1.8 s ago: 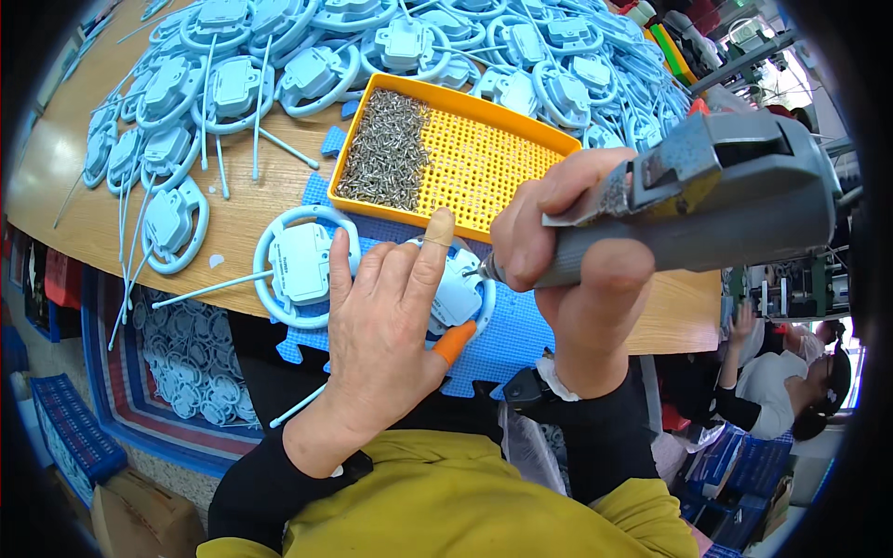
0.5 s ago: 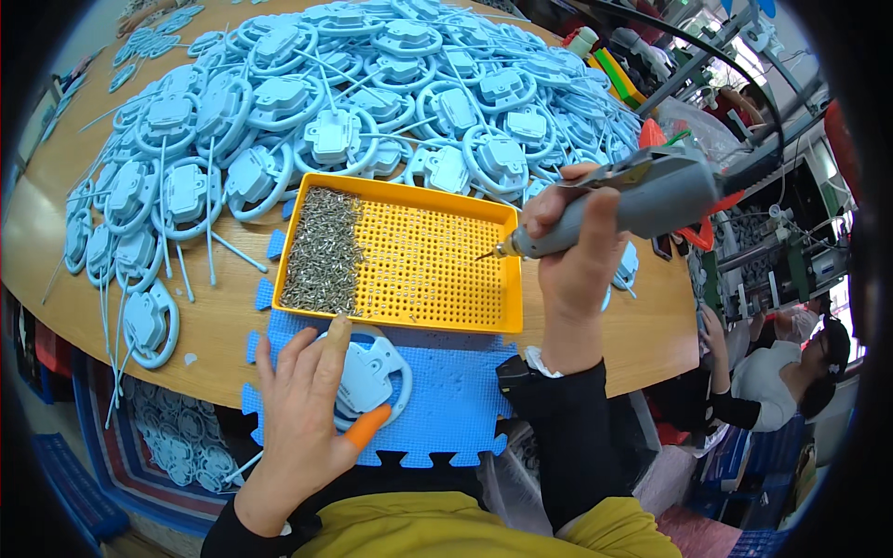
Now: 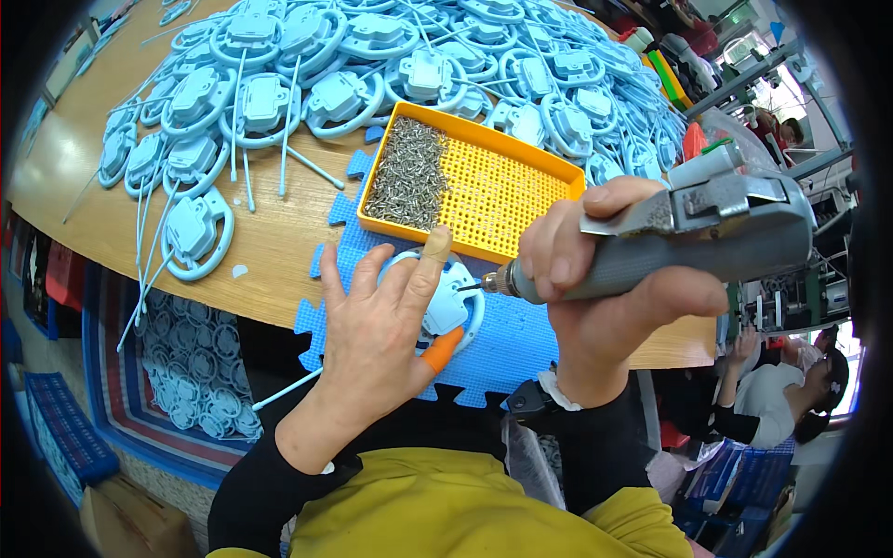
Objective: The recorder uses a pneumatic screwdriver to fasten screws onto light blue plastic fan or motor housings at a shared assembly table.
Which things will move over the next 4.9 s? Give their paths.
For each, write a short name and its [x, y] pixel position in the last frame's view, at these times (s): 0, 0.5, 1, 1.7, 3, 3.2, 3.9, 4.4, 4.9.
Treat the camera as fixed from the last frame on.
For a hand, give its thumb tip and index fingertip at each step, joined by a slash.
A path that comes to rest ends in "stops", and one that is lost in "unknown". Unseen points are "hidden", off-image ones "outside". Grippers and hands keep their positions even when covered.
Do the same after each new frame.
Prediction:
grey pneumatic screwdriver: [663, 244] [648, 224] [663, 231] [692, 190] [712, 170] [708, 215] [618, 220] [717, 224] [694, 188]
light blue plastic housing with cord: [434, 300] [439, 290] [324, 321] hidden hidden hidden hidden hidden hidden
light blue plastic housing with cord: [193, 232] [193, 232] [193, 232] [326, 250] [440, 299] [438, 302] [431, 299] [166, 351] hidden
left hand: [448, 329]/[440, 228] [452, 334]/[442, 232] [377, 368]/[352, 266] [336, 303]/[301, 199] [442, 338]/[415, 232] [445, 335]/[418, 229] [452, 335]/[423, 235] [198, 386]/[151, 307] [125, 302]/[104, 257]
right hand: [740, 317]/[587, 189] [707, 297]/[539, 199] [741, 280]/[621, 195] [697, 197]/[655, 162] [722, 164]/[674, 133] [765, 269]/[656, 167] [526, 269]/[518, 211] [734, 243]/[738, 219] outside

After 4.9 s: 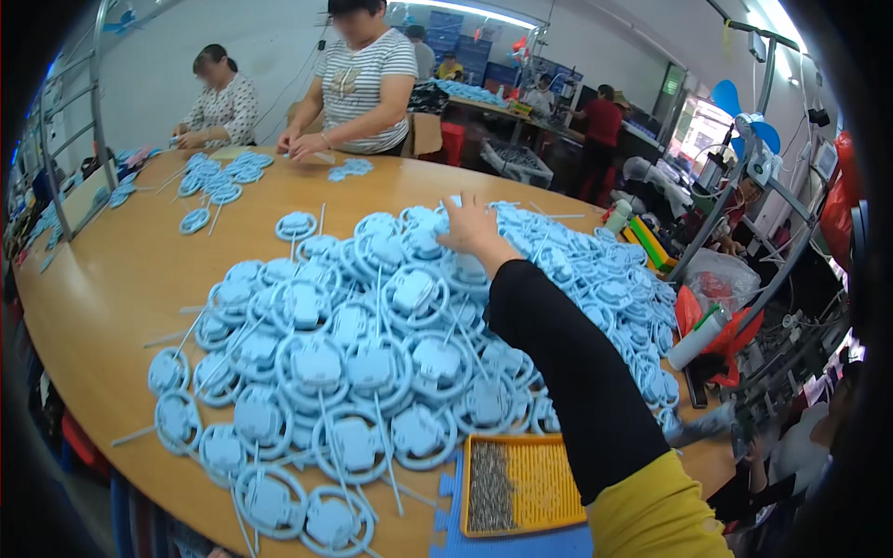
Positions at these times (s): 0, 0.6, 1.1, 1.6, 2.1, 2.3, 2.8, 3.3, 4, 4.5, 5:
grey pneumatic screwdriver: [702, 425] [702, 425] [702, 425] [702, 425] [702, 425] [702, 425] [702, 425] [702, 425] [702, 425] [702, 425] [667, 428]
light blue plastic housing with cord: [458, 219] [246, 380] [269, 556] outside outside outside outside outside outside outside outside
left hand: outside/[230, 557] [196, 522]/[198, 475] outside/[209, 510] outside outside outside outside outside outside outside outside
right hand: [437, 234]/[445, 201] [278, 405]/[233, 413] outside/[287, 524] [280, 545]/[276, 541] [321, 528]/[317, 522] outside/[328, 552] outside/[337, 557] outside/[660, 552] outside/[419, 541] [723, 506]/[736, 466] [658, 444]/[661, 406]

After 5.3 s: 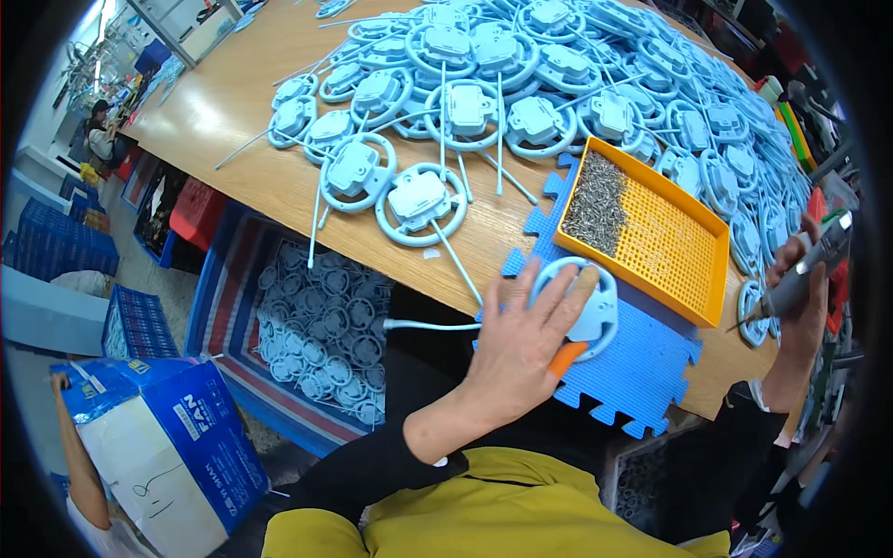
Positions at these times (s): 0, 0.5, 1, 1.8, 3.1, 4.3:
grey pneumatic screwdriver: [806, 272] [804, 223] [784, 209] [793, 215] [835, 342] hidden
light blue plastic housing with cord: [572, 307] [549, 305] [568, 304] [588, 313] [596, 312] [596, 312]
left hand: [581, 346]/[582, 277] [494, 305]/[517, 269] [561, 339]/[580, 253] [589, 352]/[603, 262] [639, 340]/[646, 325] [622, 369]/[635, 351]
right hand: [818, 265]/[802, 227] [784, 216]/[762, 184] [770, 225]/[750, 203] [799, 243]/[766, 212] unknown

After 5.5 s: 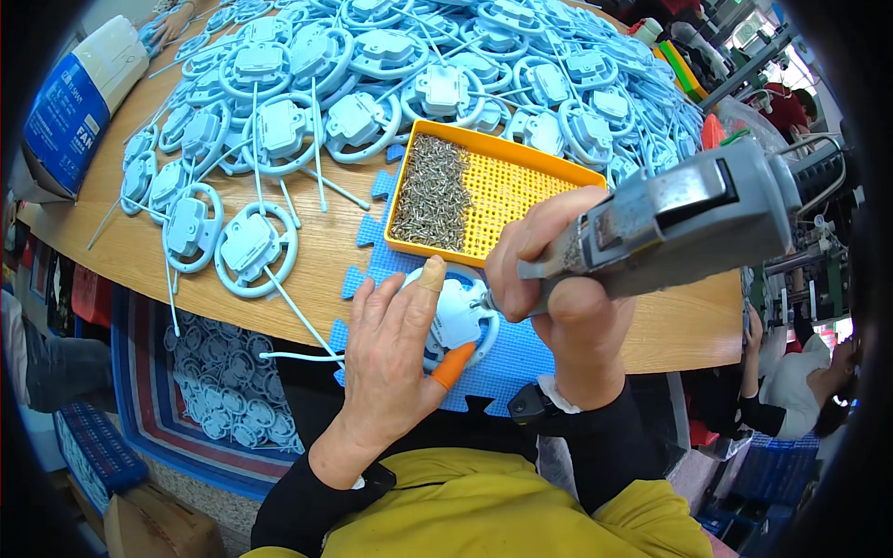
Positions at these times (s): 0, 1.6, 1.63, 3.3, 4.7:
grey pneumatic screwdriver: [656, 230] [682, 180] [685, 182] [679, 191] [646, 217]
light blue plastic housing with cord: [254, 248] [451, 318] [447, 320] hidden hidden
light blue plastic housing with cord: [190, 226] [190, 226] [190, 226] [192, 228] [437, 306]
left hand: [463, 347]/[439, 261] [449, 354]/[449, 259] [451, 353]/[450, 257] [190, 260]/[174, 195] [457, 343]/[441, 240]
right hand: [559, 302]/[528, 232] [670, 168]/[641, 155] [678, 166]/[645, 153] [665, 197]/[632, 171] [509, 290]/[502, 228]

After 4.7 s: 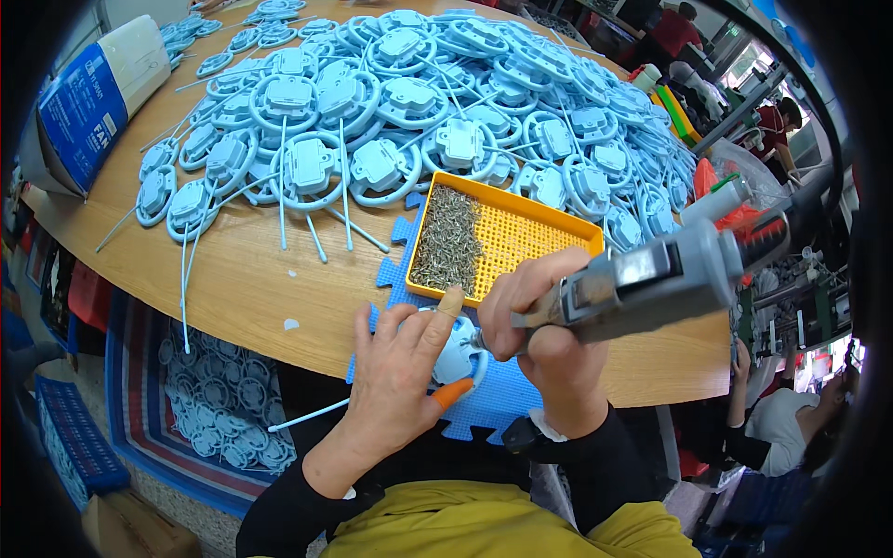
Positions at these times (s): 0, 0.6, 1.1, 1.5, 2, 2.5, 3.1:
grey pneumatic screwdriver: [635, 286] [648, 281] [704, 304] [687, 291] [702, 286] [719, 268] [706, 272]
light blue plastic housing with cord: [446, 349] [410, 397] hidden hidden hidden hidden hidden
left hand: [463, 382]/[456, 290] [427, 403]/[403, 328] [294, 448]/[232, 382] [315, 401]/[257, 319] [331, 24]/outside outside unknown
right hand: [528, 345]/[517, 289] [579, 324]/[561, 277] [658, 292]/[661, 267] [651, 279]/[656, 263] [658, 278]/[675, 257] [675, 272]/[679, 268] [667, 276]/[685, 264]

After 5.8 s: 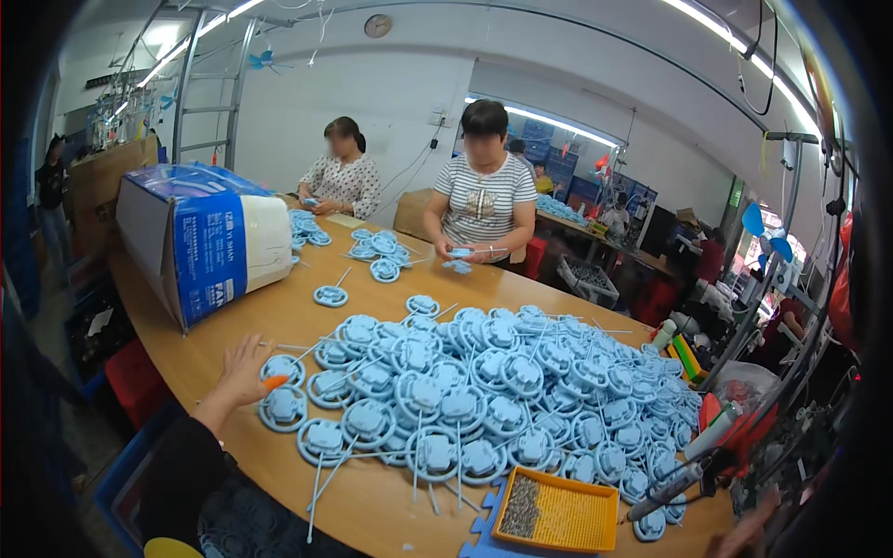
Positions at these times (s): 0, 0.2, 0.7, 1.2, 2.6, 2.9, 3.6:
grey pneumatic screwdriver: [667, 491] [667, 491] [683, 496] [677, 492] [646, 481] [648, 506] [625, 533]
light blue plastic housing with cord: [367, 421] [367, 421] [367, 421] [392, 472] outside stops
light blue plastic housing with cord: [282, 371] [291, 371] [321, 392] [361, 418] stops
left hand: [283, 377]/[271, 339] [306, 389]/[298, 364] unknown

